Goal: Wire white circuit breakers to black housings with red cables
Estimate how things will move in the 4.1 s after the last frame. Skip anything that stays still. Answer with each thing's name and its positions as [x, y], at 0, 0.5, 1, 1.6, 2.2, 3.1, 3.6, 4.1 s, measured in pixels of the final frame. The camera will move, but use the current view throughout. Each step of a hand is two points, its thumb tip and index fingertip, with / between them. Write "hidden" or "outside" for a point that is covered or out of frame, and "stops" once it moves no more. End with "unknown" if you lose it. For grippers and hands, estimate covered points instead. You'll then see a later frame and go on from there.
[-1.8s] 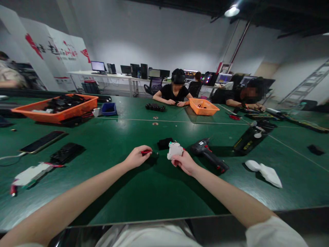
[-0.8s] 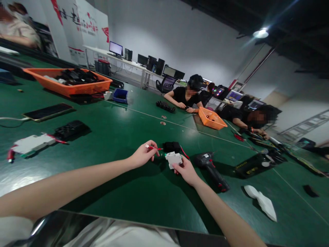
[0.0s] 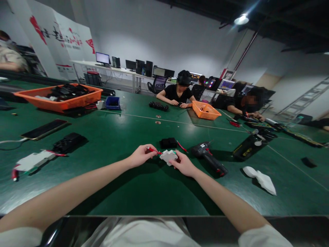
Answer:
short red cable with ring terminal: [154, 152] [154, 154] [154, 153] [154, 161] [153, 159] [151, 155] stops
black and red cordless drill: [207, 156] [207, 156] [207, 156] [207, 156] [207, 156] [206, 154] [206, 146] [182, 144]
left hand: [158, 153]/[157, 153] [158, 156]/[158, 156] [157, 156]/[158, 147] [156, 163]/[158, 162] [159, 164]/[161, 160] [157, 157]/[158, 154] stops
right hand: [169, 161]/[168, 156] [170, 164]/[168, 159] [169, 165]/[169, 161] [169, 167]/[168, 163] [166, 166]/[165, 162] [201, 155]/[207, 157] [202, 141]/[196, 144] [178, 142]/[173, 147]

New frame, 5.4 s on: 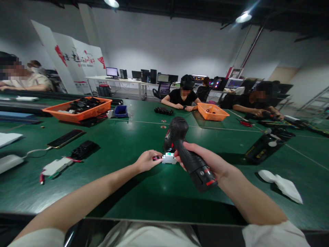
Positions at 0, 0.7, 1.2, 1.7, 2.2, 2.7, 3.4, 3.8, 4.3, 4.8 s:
short red cable with ring terminal: [188, 151] [188, 151] [188, 151] [188, 151] [188, 151] [188, 151] [190, 152] [191, 152] [190, 159] [186, 162]
black and red cordless drill: [185, 149] [185, 150] [186, 150] [228, 135] [218, 151] [217, 154] stops
right hand: [181, 144]/[176, 153] [180, 145]/[175, 154] [181, 146]/[176, 152] [225, 137]/[218, 136] [214, 153]/[219, 156] [212, 153]/[220, 154] [193, 155]/[195, 156] [194, 155]/[195, 155] [192, 160]/[194, 158] [188, 163]/[188, 163]

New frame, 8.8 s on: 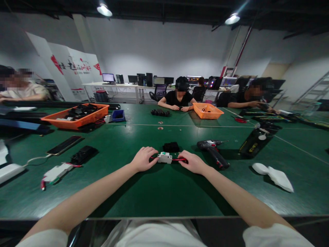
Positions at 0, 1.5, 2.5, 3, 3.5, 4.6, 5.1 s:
black and red cordless drill: [213, 152] [213, 152] [212, 151] [211, 150] [201, 143] [200, 157] [199, 157]
right hand: [181, 162]/[179, 160] [181, 162]/[180, 159] [205, 148]/[216, 148] [206, 152]/[211, 154] [197, 143]/[199, 144] [200, 150]/[191, 158] [200, 150]/[191, 158]

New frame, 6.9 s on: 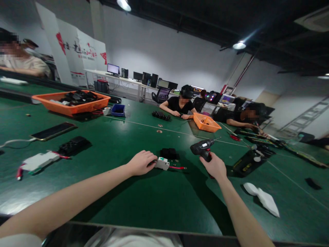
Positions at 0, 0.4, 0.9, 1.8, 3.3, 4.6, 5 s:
short red cable with ring terminal: [178, 168] [178, 168] [178, 168] [174, 166] [172, 167] [167, 167] [165, 164]
black and red cordless drill: [205, 153] [210, 162] stops
left hand: [155, 164]/[157, 161] [156, 163]/[158, 160] [155, 164]/[157, 161] [154, 163]/[155, 160] [162, 168]/[165, 165] [160, 166]/[161, 165] [159, 165]/[161, 163]
right hand: [201, 156]/[206, 156] [205, 164]/[212, 166] [190, 165]/[188, 161] [182, 169]/[179, 167] [175, 170]/[172, 168] [176, 169]/[173, 163] [183, 166]/[181, 162]

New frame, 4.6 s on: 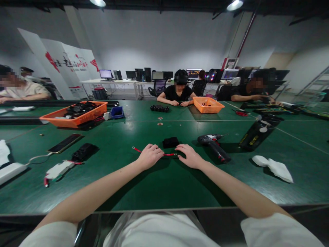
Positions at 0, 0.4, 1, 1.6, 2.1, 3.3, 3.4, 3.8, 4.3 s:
short red cable with ring terminal: [170, 155] [167, 153] [168, 154] [168, 153] [168, 154] [164, 149] stops
black plastic housing: [171, 142] [171, 142] [171, 142] [177, 145] [181, 143] [181, 148] [181, 148] [176, 151] [175, 152]
left hand: [162, 155]/[164, 155] [161, 154]/[164, 153] [161, 154]/[164, 152] [161, 154]/[165, 152] [161, 154]/[164, 153] [157, 150]/[160, 149] stops
right hand: [179, 156]/[175, 150] [186, 152]/[184, 149] [182, 150]/[178, 139] [181, 151]/[180, 141] [185, 142]/[185, 138] [183, 153]/[180, 143] [182, 155]/[179, 144] [177, 158]/[174, 146] [180, 154]/[177, 144]

